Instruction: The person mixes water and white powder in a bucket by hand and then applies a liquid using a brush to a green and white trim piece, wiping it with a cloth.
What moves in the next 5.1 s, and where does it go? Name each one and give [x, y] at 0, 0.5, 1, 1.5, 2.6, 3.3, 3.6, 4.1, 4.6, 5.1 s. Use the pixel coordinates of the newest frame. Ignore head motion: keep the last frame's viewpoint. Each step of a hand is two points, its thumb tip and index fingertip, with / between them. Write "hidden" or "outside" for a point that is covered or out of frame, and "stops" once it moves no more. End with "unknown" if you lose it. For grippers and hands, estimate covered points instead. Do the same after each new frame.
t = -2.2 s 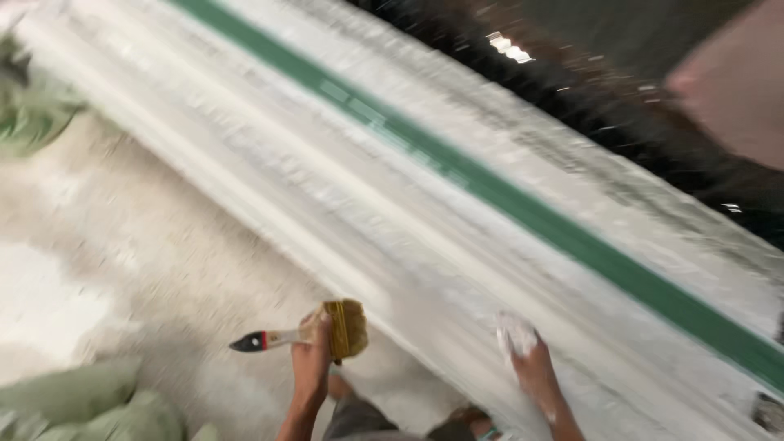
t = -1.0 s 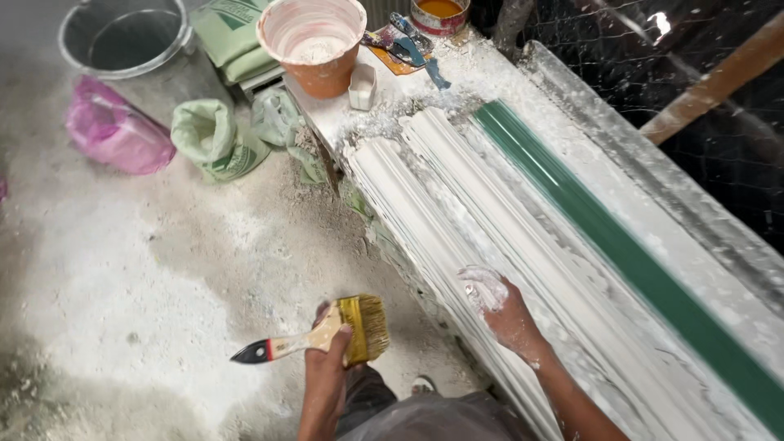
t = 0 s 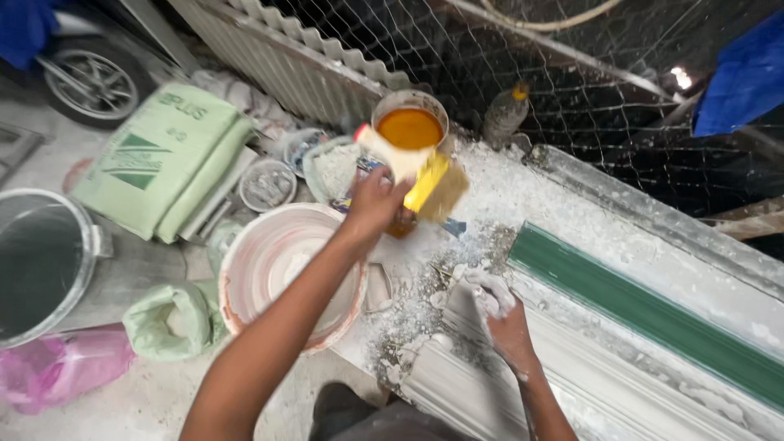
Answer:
wide paintbrush with wooden handle: [410, 169] [423, 115] stops
orange plaster-coated mixing bucket: [294, 277] [294, 277] [294, 277] [314, 269] stops
left hand: [415, 178]/[404, 172] [425, 118]/[424, 123] [333, 128]/[335, 122] [223, 301]/[235, 291] [235, 271]/[234, 256] [254, 281]/[240, 258] [254, 282]/[241, 258] [249, 282]/[240, 260] [253, 282]/[242, 259] [256, 283]/[245, 258]
right hand: [482, 295]/[473, 283] [522, 293]/[515, 284] [474, 277]/[465, 270] [312, 297]/[312, 280] [338, 256]/[342, 243] [341, 259]/[349, 252] [332, 259]/[345, 253] [328, 254]/[347, 259] [299, 285]/[317, 284] [328, 284]/[332, 275]

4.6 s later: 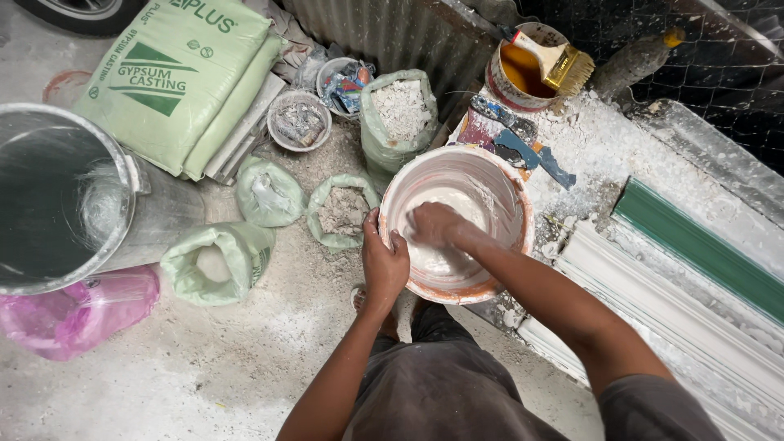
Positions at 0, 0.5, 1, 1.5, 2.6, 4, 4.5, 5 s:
right hand: [410, 239]/[424, 238] [447, 239]/[448, 229] [433, 230]/[447, 230] [429, 216]/[435, 232] [418, 236]/[423, 241] [434, 252]/[437, 234] [428, 240]/[428, 233] [438, 260]/[457, 265]

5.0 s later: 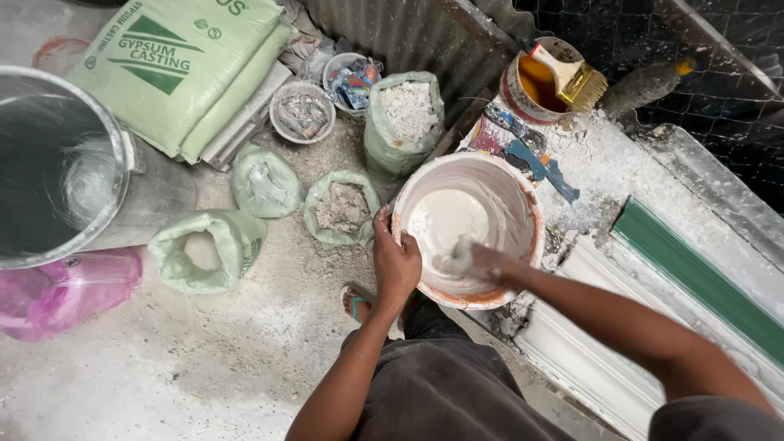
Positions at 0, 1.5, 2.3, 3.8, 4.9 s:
right hand: [441, 263]/[459, 270] [437, 240]/[442, 236] [431, 243]/[441, 240] [449, 246]/[449, 234] [433, 254]/[434, 251]

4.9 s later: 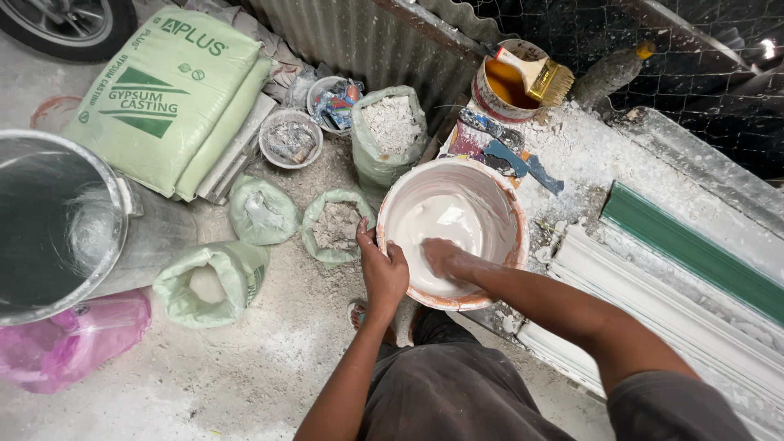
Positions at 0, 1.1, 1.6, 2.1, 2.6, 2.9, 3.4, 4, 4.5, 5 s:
right hand: [428, 260]/[428, 257] [440, 239]/[437, 233] [439, 272]/[440, 269] [427, 258]/[429, 246] [417, 247]/[416, 241] [447, 253]/[450, 245] [431, 244]/[431, 236] [414, 255]/[415, 248] [437, 260]/[441, 258] [433, 260]/[433, 249]

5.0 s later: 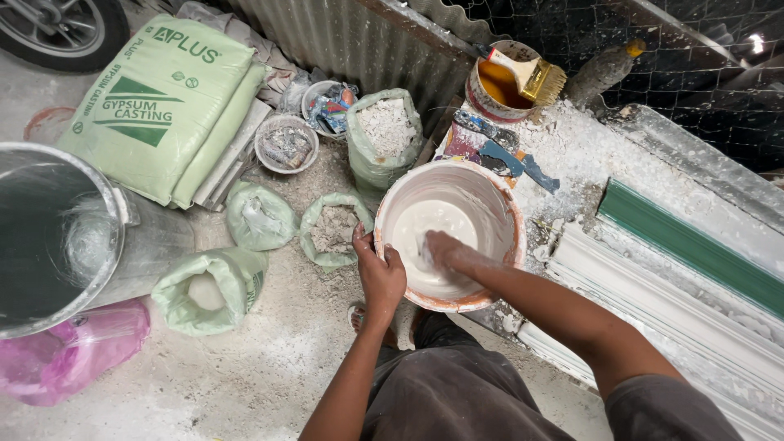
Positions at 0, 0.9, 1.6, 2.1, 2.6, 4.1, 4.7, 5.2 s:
right hand: [430, 263]/[430, 252] [432, 258]/[438, 257] [421, 271]/[423, 269] [431, 249]/[438, 245] [434, 254]/[435, 251] [433, 246]/[434, 236] [419, 258]/[421, 255] [436, 265]/[444, 259]

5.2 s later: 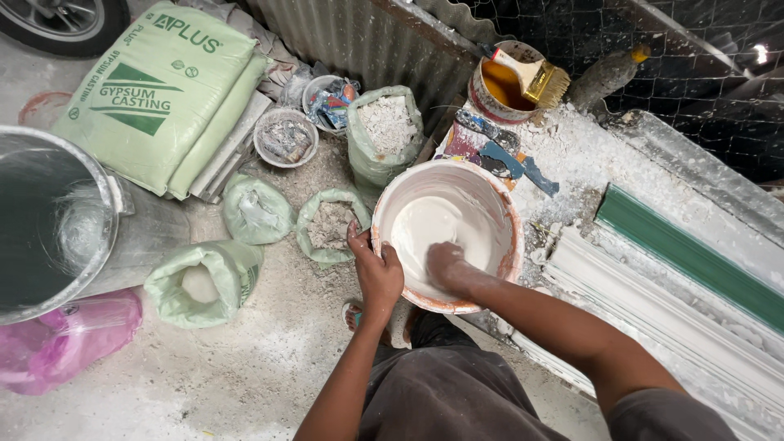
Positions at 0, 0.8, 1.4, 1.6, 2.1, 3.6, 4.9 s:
right hand: [435, 263]/[442, 257] [421, 258]/[425, 264] [450, 268]/[453, 262] [428, 276]/[432, 272] [437, 243]/[437, 240] [450, 262]/[453, 259] [435, 241]/[439, 248]

